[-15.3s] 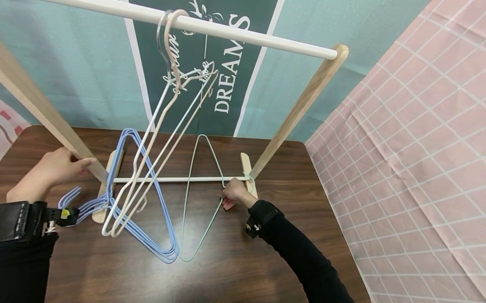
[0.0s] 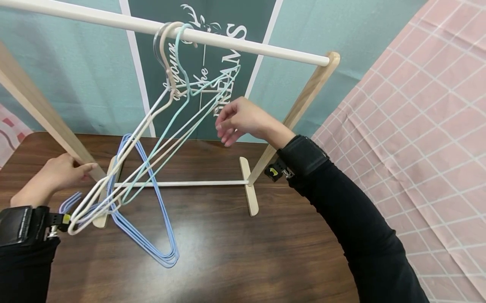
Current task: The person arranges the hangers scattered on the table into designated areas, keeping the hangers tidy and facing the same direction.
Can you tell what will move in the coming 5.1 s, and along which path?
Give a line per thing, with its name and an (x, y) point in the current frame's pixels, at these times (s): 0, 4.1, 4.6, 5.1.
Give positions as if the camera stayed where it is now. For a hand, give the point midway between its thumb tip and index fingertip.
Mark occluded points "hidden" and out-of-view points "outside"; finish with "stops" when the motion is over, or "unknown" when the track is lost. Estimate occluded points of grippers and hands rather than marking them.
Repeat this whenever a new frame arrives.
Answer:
right hand: (220, 129) (262, 169) stops

